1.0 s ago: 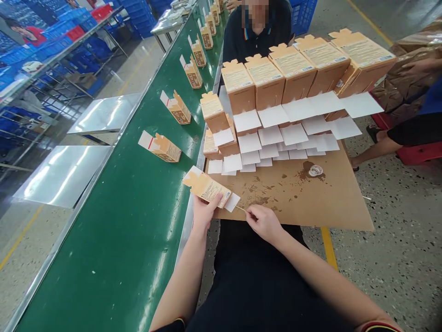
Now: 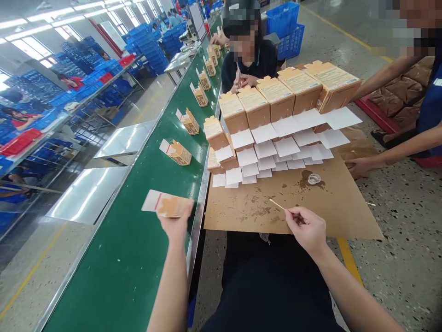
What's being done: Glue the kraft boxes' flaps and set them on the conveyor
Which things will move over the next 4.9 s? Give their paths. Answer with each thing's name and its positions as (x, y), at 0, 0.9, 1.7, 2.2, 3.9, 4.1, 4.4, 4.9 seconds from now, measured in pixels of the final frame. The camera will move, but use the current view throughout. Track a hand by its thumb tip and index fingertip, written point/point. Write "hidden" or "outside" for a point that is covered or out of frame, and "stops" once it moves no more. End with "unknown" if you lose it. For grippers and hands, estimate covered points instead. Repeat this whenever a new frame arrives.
cotton swab: (278, 205) (312, 196) (306, 189) (247, 224) (308, 198) (306, 201) (312, 212) (246, 221)
kraft box with white flaps: (171, 206) (183, 143) stops
kraft box with white flaps: (215, 134) (217, 134) (214, 198) (217, 199) (166, 188) stops
kraft box with white flaps: hidden hidden hidden (208, 144) (208, 144) (208, 148) (188, 165) (215, 196)
left hand: (195, 205)/(172, 202) (210, 126)/(210, 134) (223, 207)/(214, 196) (229, 210)/(217, 199) (192, 161)/(193, 166) (208, 141)/(207, 147) (197, 171)/(193, 166) (225, 204)/(215, 197)
right hand: (285, 211)/(285, 219) (320, 203)/(318, 208) (309, 197)/(308, 203) (255, 226)/(258, 236) (315, 206)/(318, 209) (314, 208)/(314, 213) (320, 220)/(319, 226) (254, 223)/(256, 232)

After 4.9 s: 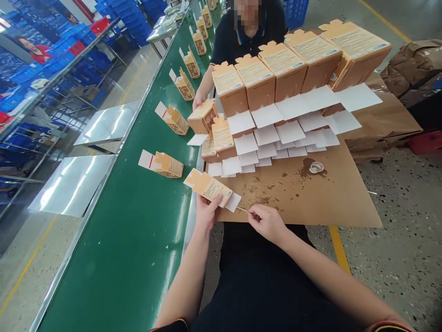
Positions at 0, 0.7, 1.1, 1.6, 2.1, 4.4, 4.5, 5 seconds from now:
cotton swab: (243, 210) (259, 197) (265, 203) (292, 190) (328, 173) (272, 207) (274, 204) (312, 193)
kraft box with white flaps: (210, 189) (225, 197) (225, 197) (165, 135) stops
kraft box with white flaps: (202, 117) (202, 117) (202, 117) (202, 117) hidden (182, 203) (163, 200) (146, 186)
left hand: (221, 194)/(210, 186) (235, 205)/(213, 196) (227, 202)/(206, 194) (174, 203)/(147, 208) unknown
right hand: (251, 212)/(253, 221) (268, 202)/(267, 210) (275, 208)/(274, 217) (302, 198)/(301, 203) (336, 179)/(334, 185) (281, 211)/(280, 220) (282, 209)/(282, 217) (317, 198)/(317, 202)

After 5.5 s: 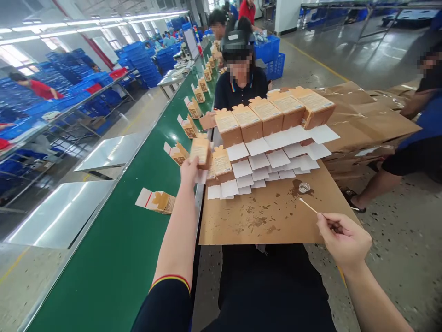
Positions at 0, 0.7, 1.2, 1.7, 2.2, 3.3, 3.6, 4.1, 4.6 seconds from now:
cotton swab: (309, 207) (310, 193) (240, 235) (258, 221) (262, 225) (309, 203) (311, 192) (302, 195) (242, 238)
kraft box with white flaps: (200, 153) (205, 214) (210, 210) (219, 217) (211, 215) (186, 149) stops
kraft box with white flaps: (208, 121) (208, 121) (208, 121) (208, 121) (208, 121) (204, 156) (183, 191) (209, 210) (212, 211)
left hand: (197, 154)/(196, 159) (215, 221)/(206, 212) (220, 218)/(209, 210) (233, 228)/(216, 218) (221, 224)/(203, 218) (200, 155)/(198, 162) (187, 197)/(182, 185) (218, 220)/(207, 211) (223, 221)/(210, 213)
right hand: (317, 213)/(316, 218) (311, 196)/(314, 203) (249, 237)/(252, 248) (266, 226)/(266, 235) (272, 230)/(272, 240) (317, 209)/(317, 215) (314, 194)/(318, 204) (306, 202)/(305, 207) (250, 237)/(253, 248)

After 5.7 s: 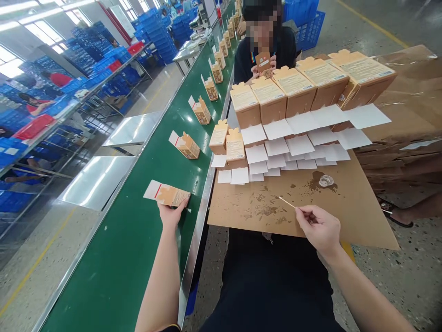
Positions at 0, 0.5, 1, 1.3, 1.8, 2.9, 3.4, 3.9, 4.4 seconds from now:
cotton swab: (288, 203) (320, 200) (328, 207) (286, 213) (255, 221) (290, 210) (333, 208) (346, 204) (333, 185)
kraft box with white flaps: (171, 196) (180, 175) stops
kraft box with white flaps: (219, 137) (219, 137) (199, 141) (214, 193) (223, 195) (197, 202) (176, 179) stops
kraft box with white flaps: hidden hidden (216, 141) (216, 141) (216, 141) (216, 141) (216, 141) (211, 143) (216, 201)
left hand: (187, 198)/(166, 197) (204, 150)/(200, 150) (197, 149)/(193, 147) (218, 200)/(210, 186) (232, 202)/(218, 193) (203, 202)/(178, 200) (178, 203)/(160, 205) (209, 144)/(208, 150) (225, 208)/(220, 194)
right hand: (297, 208)/(296, 217) (330, 208)/(327, 213) (340, 216)/(335, 221) (295, 218)/(294, 226) (262, 225)/(263, 235) (297, 216)/(296, 224) (339, 213)/(339, 219) (352, 213)/(349, 218) (330, 186)/(339, 197)

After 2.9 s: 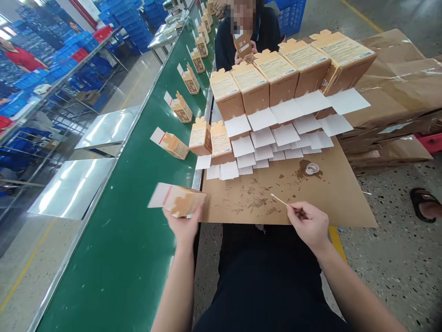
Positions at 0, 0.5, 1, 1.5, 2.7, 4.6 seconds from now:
cotton swab: (280, 200) (320, 194) (331, 190) (319, 173) (263, 201) (325, 201)
kraft box with white flaps: (183, 202) (185, 94) stops
kraft box with white flaps: (200, 136) (200, 136) (196, 138) (206, 197) (223, 199) (170, 136)
kraft box with white flaps: hidden hidden hidden (204, 111) (204, 111) (173, 198)
left hand: (194, 200)/(167, 200) (167, 204)/(148, 207) (195, 139)/(195, 146) (217, 204)/(211, 190) (238, 210)/(220, 199) (175, 206)/(171, 193)
right hand: (287, 205)/(286, 213) (325, 199)/(325, 205) (337, 198)/(334, 203) (316, 174)/(325, 184) (272, 206)/(271, 214) (338, 209)/(332, 219)

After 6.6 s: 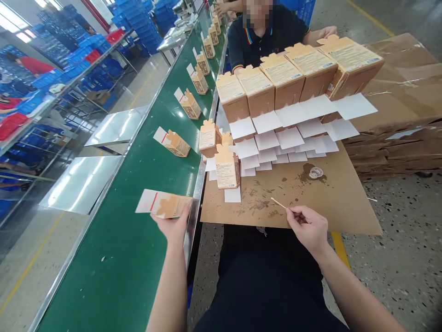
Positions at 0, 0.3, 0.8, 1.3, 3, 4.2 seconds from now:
cotton swab: (279, 204) (290, 198) (307, 193) (322, 176) (283, 202) (313, 202)
kraft box with white flaps: (227, 171) (227, 171) (227, 171) (222, 197) (163, 206) (161, 181)
kraft box with white flaps: (169, 205) (156, 197) stops
kraft box with white flaps: (209, 138) (209, 138) (209, 138) (209, 138) (209, 138) (186, 169)
left hand: (192, 202)/(167, 203) (165, 207)/(131, 215) (228, 180)/(214, 172) (233, 209)/(226, 193) (187, 202)/(164, 201) (198, 174)/(193, 163)
right hand: (286, 209)/(286, 216) (299, 204)/(297, 211) (317, 200)/(315, 204) (322, 176)/(329, 186) (292, 207)/(291, 216) (322, 211)/(320, 217)

